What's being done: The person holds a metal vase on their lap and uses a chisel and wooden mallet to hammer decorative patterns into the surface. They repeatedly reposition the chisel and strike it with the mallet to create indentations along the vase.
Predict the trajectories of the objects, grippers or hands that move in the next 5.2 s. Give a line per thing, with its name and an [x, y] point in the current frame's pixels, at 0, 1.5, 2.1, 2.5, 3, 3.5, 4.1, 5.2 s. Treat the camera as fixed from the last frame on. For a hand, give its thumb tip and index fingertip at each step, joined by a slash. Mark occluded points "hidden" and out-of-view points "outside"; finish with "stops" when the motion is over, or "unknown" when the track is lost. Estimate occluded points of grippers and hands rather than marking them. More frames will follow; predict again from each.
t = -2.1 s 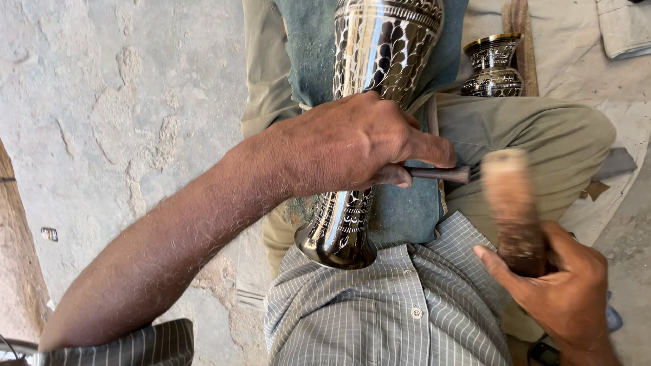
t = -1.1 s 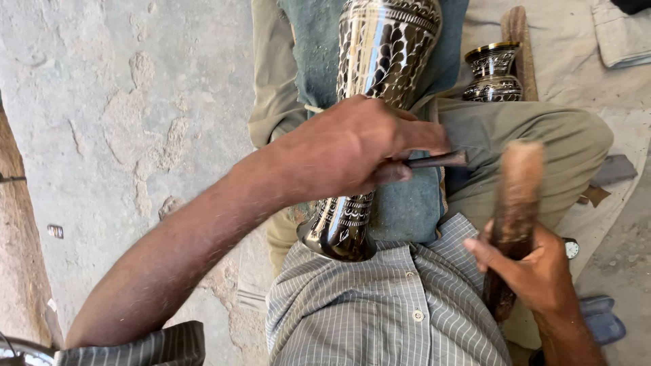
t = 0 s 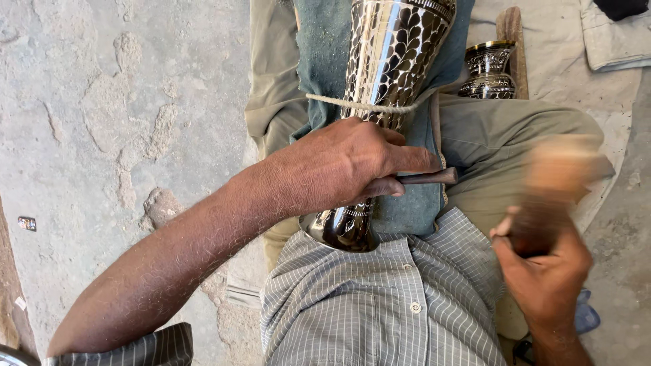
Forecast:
small metal chisel: [415, 179] [414, 184] [417, 182] [423, 199] [346, 101] [335, 128] [348, 128] [365, 130]
wooden mallet stick: [549, 198] [572, 201] [584, 241] [515, 233] [565, 270] [610, 122] [457, 65] [483, 87]
left hand: [404, 197]/[443, 169] [405, 201]/[444, 169] [407, 204]/[449, 168] [409, 213]/[453, 194] [355, 141]/[350, 118] [361, 149]/[331, 139] [368, 148]/[345, 112] [378, 156]/[365, 114]
right hand: [501, 233]/[515, 214] [511, 234]/[523, 220] [514, 240]/[536, 234] [494, 252]/[517, 239] [500, 227]/[562, 220] [552, 146]/[576, 111] [591, 82]/[532, 36] [576, 99]/[541, 54]

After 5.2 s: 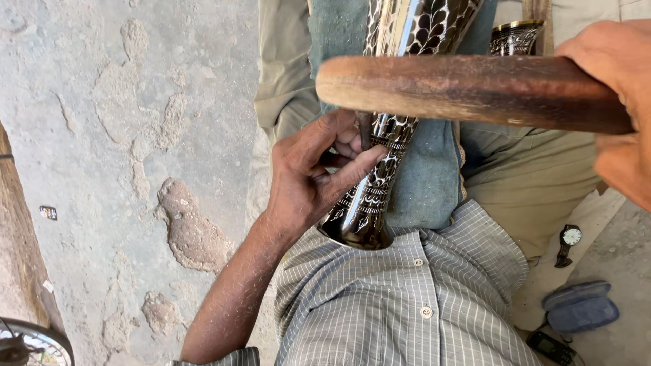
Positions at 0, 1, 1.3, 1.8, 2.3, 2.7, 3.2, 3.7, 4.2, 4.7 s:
small metal chisel: [365, 132] [373, 131] [377, 133] [376, 138] [381, 139] [385, 137] [390, 135] [389, 137] [385, 139] [375, 109]
wooden mallet stick: [483, 91] [589, 63] [494, 86] [606, 50] [536, 117] [561, 111] [551, 114] outside outside outside
left hand: [378, 158]/[366, 116] [380, 160]/[377, 115] [377, 163]/[375, 119] [376, 169]/[378, 121] [380, 170]/[384, 122] [382, 169]/[392, 120] [381, 171]/[396, 116] [378, 170]/[397, 122] [375, 169]/[395, 126] [375, 141]/[379, 99]
right hand: [574, 104]/[539, 60] [566, 124]/[558, 92] [561, 129]/[560, 98] [582, 124]/[588, 96] [597, 139]/[608, 114] [609, 146]/[617, 128] [616, 150]/[612, 127] [617, 159]/[625, 144] [607, 155]/[610, 148] [617, 148]/[633, 133]

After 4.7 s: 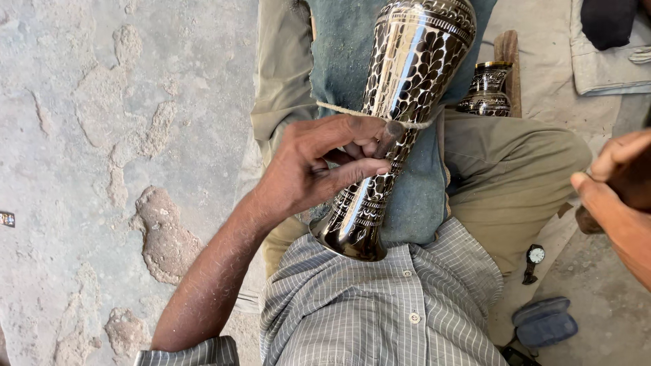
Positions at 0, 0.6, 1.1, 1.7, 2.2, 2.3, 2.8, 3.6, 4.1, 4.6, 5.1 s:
small metal chisel: [386, 143] [384, 136] [383, 139] [389, 142] [391, 146] [391, 146] [393, 148] [402, 145] [398, 141] [384, 132] [367, 133]
wooden mallet stick: [626, 193] [553, 73] [575, 103] [495, 138] [563, 118] [543, 132] [510, 151] [486, 131] [515, 103] [577, 215] [587, 148]
left hand: [384, 170]/[389, 135] [387, 163]/[384, 120] [384, 168]/[388, 123] [383, 172]/[387, 127] [382, 173]/[391, 134] [384, 172]/[391, 134] [385, 175]/[395, 137] [394, 170]/[407, 133] [395, 168]/[400, 136] [381, 163]/[384, 137] [370, 163]/[365, 127]
right hand: [577, 189]/[589, 178] [578, 158]/[579, 135] [555, 163]/[564, 120] [548, 178]/[548, 168] [550, 179]/[562, 159] [553, 178]/[560, 161] [556, 182]/[560, 165] [526, 172]/[526, 157] [535, 162]/[535, 144] [542, 185]/[552, 196] [512, 132]/[546, 126]

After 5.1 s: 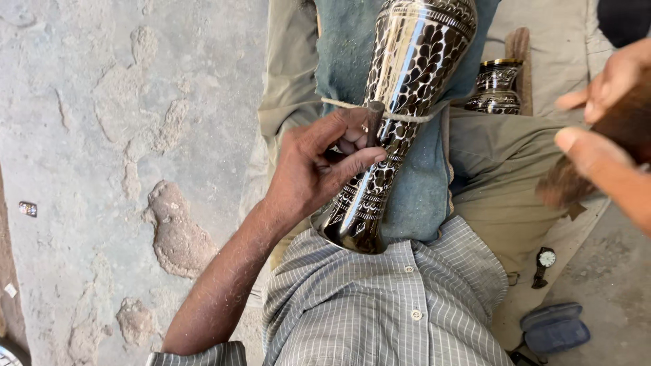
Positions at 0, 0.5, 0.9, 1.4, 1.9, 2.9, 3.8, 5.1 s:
small metal chisel: [373, 127] [366, 129] [350, 145] [373, 153] [374, 158] [380, 161] [360, 148] [409, 170]
wooden mallet stick: [605, 142] [501, 48] [623, 40] [503, 88] [451, 135] [427, 133] [482, 73] [549, 238]
left hand: [376, 158]/[371, 121] [379, 157]/[367, 131] [373, 165]/[352, 154] [384, 169]/[372, 144] [382, 171]/[370, 149] [384, 182]/[381, 149] [377, 170]/[357, 160] [401, 195]/[412, 161]
right hand: [525, 126]/[561, 119] [540, 97]/[571, 76] [552, 102]/[578, 68] [530, 146]/[509, 78] [527, 160]/[493, 94] [500, 172]/[475, 100] [528, 124]/[531, 100] [510, 246]/[527, 213]

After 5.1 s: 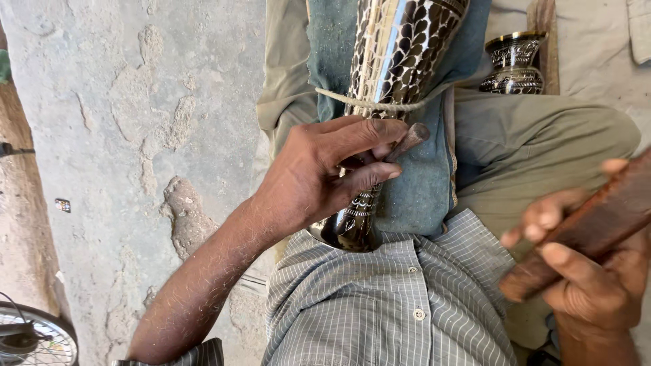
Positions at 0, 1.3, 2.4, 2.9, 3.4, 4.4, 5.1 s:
small metal chisel: [403, 145] [271, 127] [421, 160] [425, 162] [423, 159] [420, 157] [417, 160]
wooden mallet stick: [590, 226] [588, 45] [558, 201] [481, 181] [566, 205] [482, 167] [579, 211]
left hand: [395, 176]/[406, 134] [297, 130]/[289, 138] [393, 158]/[427, 145] [397, 158]/[434, 141] [405, 163]/[428, 137] [400, 174]/[425, 140] [400, 177]/[427, 142]
right hand: [537, 236]/[560, 193] [522, 134]/[543, 102] [472, 239]/[483, 227] [488, 231]/[499, 217] [512, 210]/[537, 190] [506, 225]/[515, 195] [536, 211]/[567, 185]

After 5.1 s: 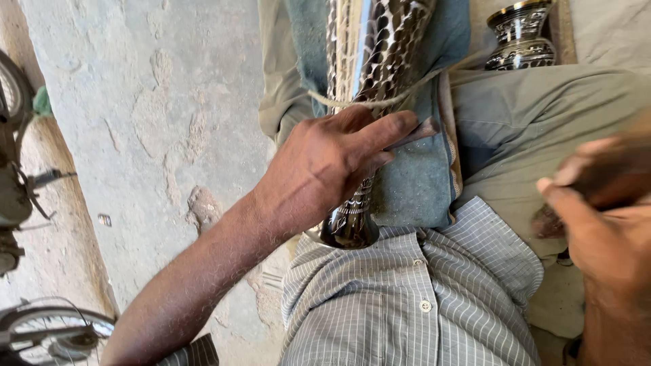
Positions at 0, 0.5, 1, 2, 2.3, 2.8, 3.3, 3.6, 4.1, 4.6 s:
small metal chisel: [406, 138] [407, 139] [404, 144] [404, 145] [364, 125] [389, 150] [396, 150] [399, 153] [402, 164] [406, 173]
wooden mallet stick: [605, 178] [558, 124] [614, 142] [548, 137] [579, 191] [610, 227] [529, 147] [590, 142] [522, 195] [542, 203]
left hand: [391, 159]/[415, 118] [392, 157]/[417, 116] [391, 166]/[410, 126] [394, 159]/[414, 133] [371, 164]/[367, 121] [386, 173]/[395, 134] [386, 177]/[401, 134] [390, 179]/[408, 134] [394, 185]/[422, 142] [394, 191]/[431, 156]
right hand: [554, 182]/[589, 150] [560, 192]/[576, 160] [549, 188]/[565, 170] [540, 211]/[554, 179] [541, 202]/[561, 185] [556, 234]/[589, 195] [524, 213]/[548, 192] [533, 229]/[545, 219] [518, 246]/[541, 231] [537, 261]/[561, 252]

